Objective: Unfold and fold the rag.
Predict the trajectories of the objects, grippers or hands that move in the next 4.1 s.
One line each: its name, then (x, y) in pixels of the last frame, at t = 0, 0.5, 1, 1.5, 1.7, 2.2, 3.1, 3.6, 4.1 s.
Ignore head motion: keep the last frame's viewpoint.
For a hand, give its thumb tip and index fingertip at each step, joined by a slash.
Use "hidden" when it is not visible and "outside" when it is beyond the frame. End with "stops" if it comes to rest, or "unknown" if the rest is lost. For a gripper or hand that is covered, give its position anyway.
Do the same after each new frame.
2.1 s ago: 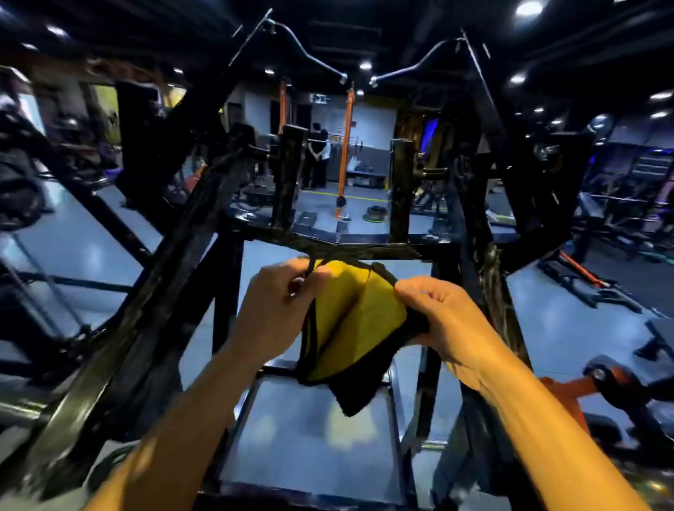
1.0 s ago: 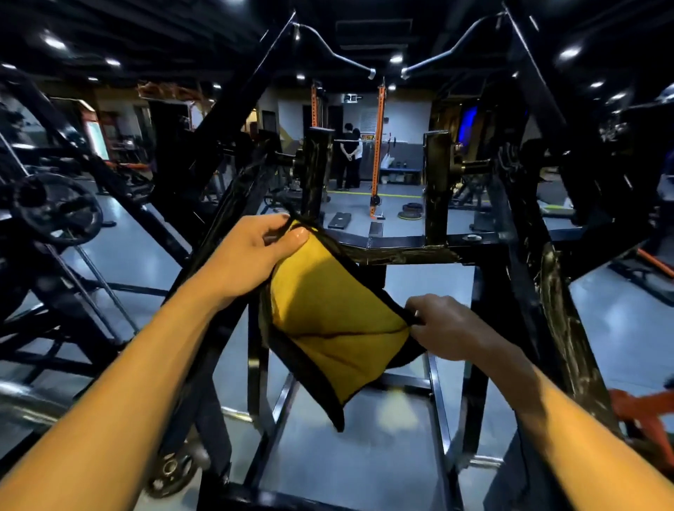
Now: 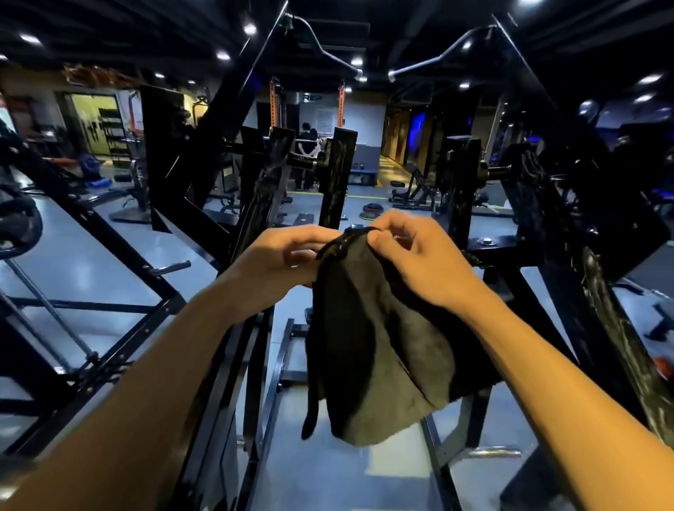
yellow and dark gray rag: (384, 337) (346, 338) (375, 359) (366, 321) (390, 309) (460, 311) (529, 313) (528, 314) (493, 310)
left hand: (330, 266)/(346, 241) (357, 216)/(343, 245) (375, 219)/(376, 236) (381, 232)/(373, 219) (386, 234)/(378, 259) (411, 348)/(384, 355) (462, 364)/(468, 355) (457, 365)/(447, 361) (393, 322)/(378, 318)
right hand: (369, 234)/(370, 248) (405, 227)/(400, 227) (384, 212)/(383, 216) (400, 204)/(401, 209) (404, 186)/(407, 191) (500, 162)/(498, 167) (573, 138)/(568, 143) (588, 142)/(581, 144) (573, 182)/(569, 182)

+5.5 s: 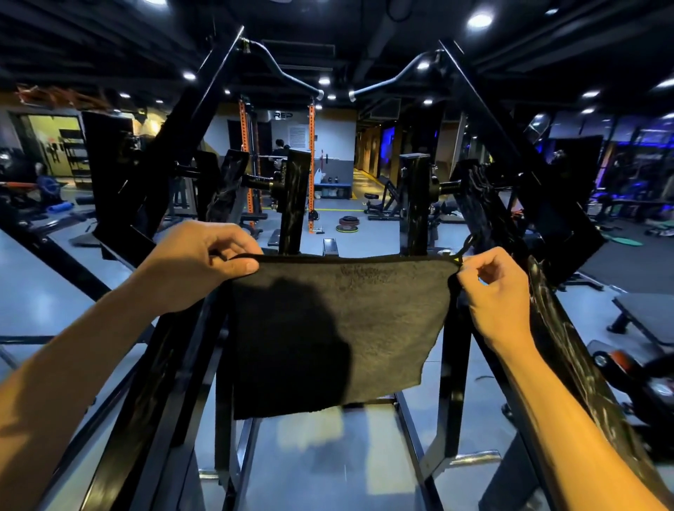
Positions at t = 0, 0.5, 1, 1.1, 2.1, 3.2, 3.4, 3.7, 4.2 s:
yellow and dark gray rag: (337, 329) (312, 321) (306, 320) (307, 319) (308, 305) (329, 311) stops
left hand: (255, 267)/(259, 262) (252, 236)/(255, 232) (246, 226)/(249, 224) (248, 227)/(251, 224) (259, 225)/(262, 223) (262, 239)/(270, 230) (264, 260)/(262, 247) (264, 265)/(260, 251) (257, 250)/(251, 247)
right hand: (463, 272)/(465, 273) (437, 284)/(428, 262) (429, 277)/(413, 265) (429, 280)/(411, 264) (422, 275)/(415, 274) (441, 256)/(434, 255) (440, 256)/(435, 253) (440, 250)/(435, 247) (444, 248)/(431, 246)

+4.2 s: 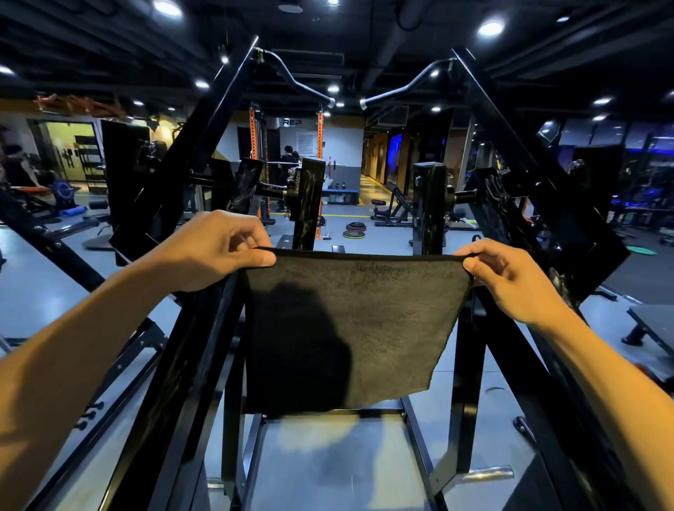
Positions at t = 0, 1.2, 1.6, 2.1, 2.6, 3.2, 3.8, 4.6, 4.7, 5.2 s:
yellow and dark gray rag: (350, 329) (380, 399) (374, 388) (381, 374) (392, 357) (398, 359) (397, 361) (391, 368) (388, 369) (363, 381)
left hand: (275, 262)/(269, 259) (365, 304)/(365, 312) (357, 304)/(361, 288) (338, 328)/(340, 297) (367, 347)/(361, 326) (383, 364)/(382, 343) (367, 355)/(357, 340) (360, 353)/(343, 346) (353, 343)/(340, 332) (350, 327)/(343, 307)
right hand: (465, 261)/(452, 259) (366, 291)/(371, 275) (358, 329)/(362, 283) (393, 295)/(383, 280) (412, 286)/(401, 276) (421, 286)/(410, 273) (411, 288)/(400, 277) (414, 298)/(404, 288) (421, 305)/(411, 293) (423, 314)/(415, 297)

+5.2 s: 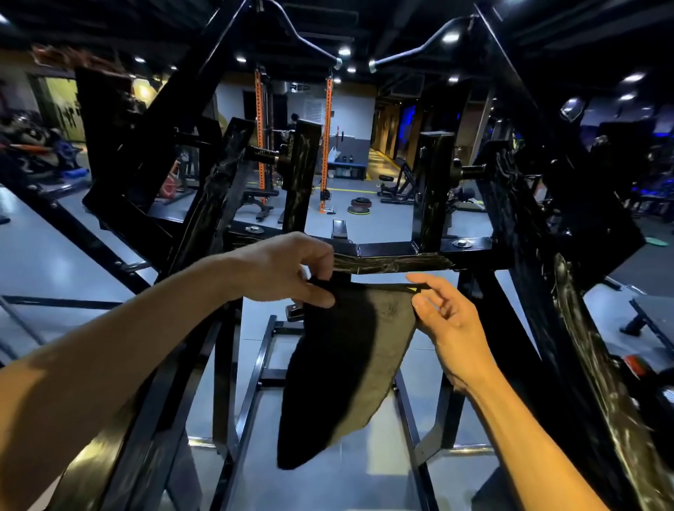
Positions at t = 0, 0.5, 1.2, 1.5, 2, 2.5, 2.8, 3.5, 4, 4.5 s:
yellow and dark gray rag: (342, 363) (369, 322) (366, 285) (373, 285) (377, 317) (374, 316) (370, 319) (360, 326) (368, 333) (357, 349)
left hand: (331, 306)/(325, 284) (378, 279)/(360, 278) (438, 190)/(396, 191) (430, 194)/(397, 200) (435, 223)/(395, 220) (400, 219)/(357, 232) (412, 228)/(369, 240) (433, 241)/(389, 229) (434, 246)/(390, 242) (400, 252)/(358, 258)
right hand: (413, 296)/(406, 277) (391, 241)/(381, 219) (409, 350)/(399, 349) (435, 349)/(407, 328) (421, 364)/(382, 344) (436, 341)/(391, 338) (411, 347)/(387, 353) (394, 364)/(383, 355) (413, 361)/(371, 349) (417, 367)/(364, 373)

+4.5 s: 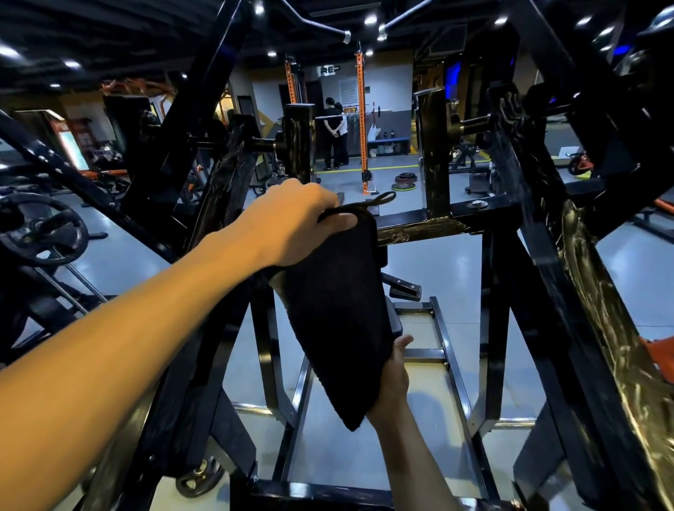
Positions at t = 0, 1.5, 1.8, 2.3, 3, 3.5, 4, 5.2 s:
yellow and dark gray rag: (339, 311) (347, 404) (337, 403) (335, 383) (343, 388) (344, 381) (345, 371) (344, 372)
left hand: (355, 215)/(319, 226) (324, 347)/(325, 356) (328, 344)/(330, 358) (317, 335)/(324, 349) (324, 328)/(331, 341) (332, 328)/(339, 341) (326, 321)/(337, 327) (317, 319)/(331, 343)
right hand: (407, 327)/(365, 337) (367, 338)/(374, 359) (339, 342)/(346, 349) (308, 364)/(321, 350) (331, 335)/(337, 343) (340, 340)/(338, 341) (342, 328)/(342, 325) (345, 338)/(336, 330)

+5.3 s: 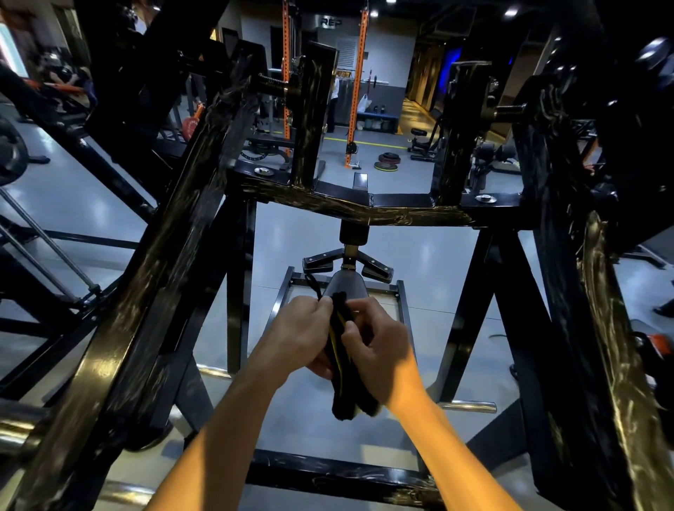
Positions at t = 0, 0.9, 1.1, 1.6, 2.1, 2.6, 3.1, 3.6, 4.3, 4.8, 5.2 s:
yellow and dark gray rag: (345, 358) (362, 344) (369, 336) (388, 299) (391, 304) (397, 292) (420, 308) (377, 306) (390, 271) (418, 274) (411, 272)
left hand: (324, 297)/(335, 325) (338, 283)/(328, 262) (353, 261)/(352, 278) (360, 282)/(341, 196) (405, 269)/(401, 273) (391, 242)/(390, 246) (386, 318)/(385, 235) (367, 268)/(353, 252) (378, 248)/(372, 237) (384, 234)/(364, 242) (375, 245)/(362, 220)
right hand: (349, 322)/(343, 312) (367, 308)/(345, 280) (377, 306)/(360, 275) (394, 281)/(403, 271) (447, 322)/(455, 266) (445, 319)/(450, 293) (457, 268)/(452, 249) (445, 288)/(450, 270) (450, 262)/(446, 250) (471, 230)/(465, 230) (467, 229)/(468, 244)

